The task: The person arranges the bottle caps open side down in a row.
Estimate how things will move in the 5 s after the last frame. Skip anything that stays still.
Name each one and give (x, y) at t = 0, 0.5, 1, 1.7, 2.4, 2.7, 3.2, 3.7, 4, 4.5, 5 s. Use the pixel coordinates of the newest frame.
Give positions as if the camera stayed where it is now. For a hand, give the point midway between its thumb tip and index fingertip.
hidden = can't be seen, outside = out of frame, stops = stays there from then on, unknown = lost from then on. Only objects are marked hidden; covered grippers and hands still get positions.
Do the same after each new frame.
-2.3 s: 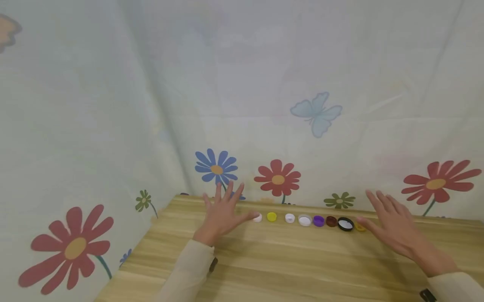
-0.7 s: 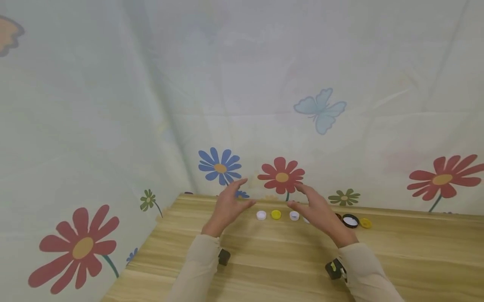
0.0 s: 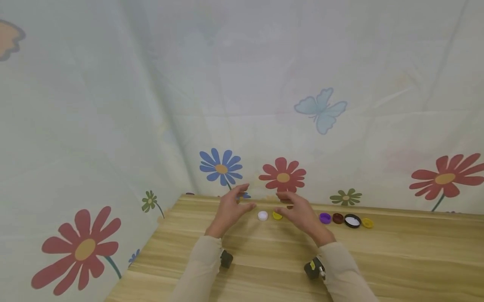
left hand: (247, 194) (250, 197) (252, 203) (256, 210) (256, 212) (256, 212) (257, 211) (257, 207) (258, 209) stops
right hand: (271, 200) (266, 202) (265, 204) (262, 209) (261, 212) (260, 213) (258, 212) (261, 207) (262, 209) stops

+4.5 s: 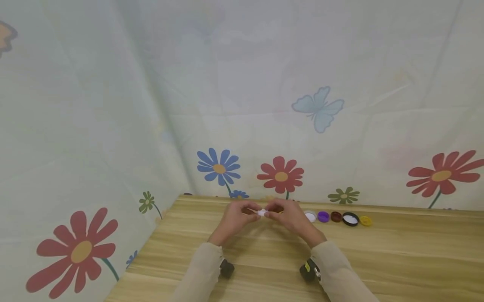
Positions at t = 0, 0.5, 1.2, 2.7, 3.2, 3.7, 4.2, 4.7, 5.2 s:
small white bottle cap with pink print: (262, 212) (262, 212) (262, 214) (260, 223) (260, 225) stops
left hand: (256, 211) (256, 211) (256, 212) (256, 223) (255, 225) stops
right hand: (260, 211) (260, 212) (259, 212) (258, 223) (258, 225) stops

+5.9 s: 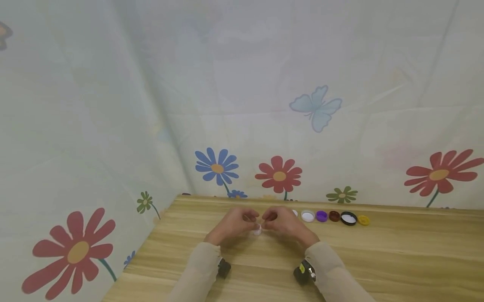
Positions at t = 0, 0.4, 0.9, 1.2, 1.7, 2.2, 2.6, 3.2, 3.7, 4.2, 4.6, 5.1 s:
left hand: (254, 219) (259, 212) (263, 207) (266, 206) (265, 208) stops
right hand: (258, 221) (264, 213) (268, 208) (271, 205) (272, 205) (271, 209) stops

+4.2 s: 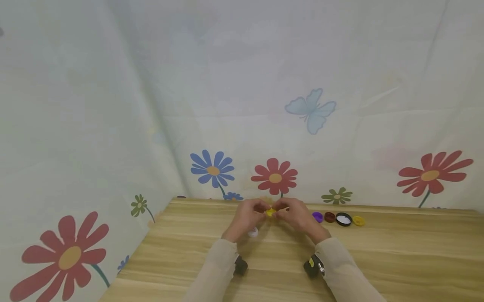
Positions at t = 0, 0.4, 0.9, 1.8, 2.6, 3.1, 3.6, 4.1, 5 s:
small yellow bottle cap: (270, 212) (268, 212) (270, 213) (270, 216) (270, 218) (269, 223) (269, 226) (269, 228) (270, 231)
left hand: (262, 211) (262, 210) (262, 212) (264, 214) (264, 218) (264, 222) (263, 226) (263, 228) (263, 230)
right hand: (268, 210) (268, 210) (267, 213) (269, 213) (268, 218) (267, 223) (267, 226) stops

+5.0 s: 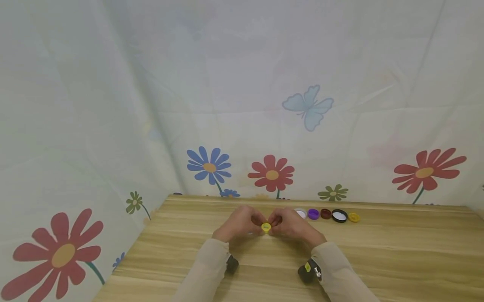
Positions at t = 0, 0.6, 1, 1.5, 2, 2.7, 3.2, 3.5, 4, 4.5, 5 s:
left hand: (260, 226) (261, 226) (263, 222) (266, 214) (272, 210) (278, 208) (278, 211) (277, 212) (278, 213) (279, 212) (278, 208)
right hand: (264, 226) (265, 227) (266, 225) (271, 211) (278, 203) (283, 204) (283, 207) (282, 210) (281, 212) (279, 211) (281, 207)

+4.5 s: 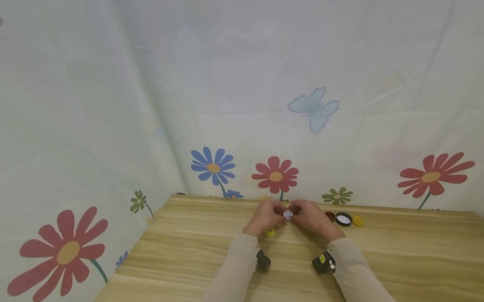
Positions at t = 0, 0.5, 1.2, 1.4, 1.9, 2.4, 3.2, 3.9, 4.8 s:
small white bottle cap with gray code: (287, 214) (288, 211) (288, 209) (289, 210) (290, 212) (290, 214) (289, 216) (288, 222) (287, 229)
left hand: (282, 214) (281, 210) (281, 208) (282, 209) (283, 210) (283, 213) (284, 216) (282, 221) (282, 227)
right hand: (282, 213) (284, 209) (285, 210) (286, 211) (287, 211) (286, 211) (285, 216) (284, 223) (283, 229)

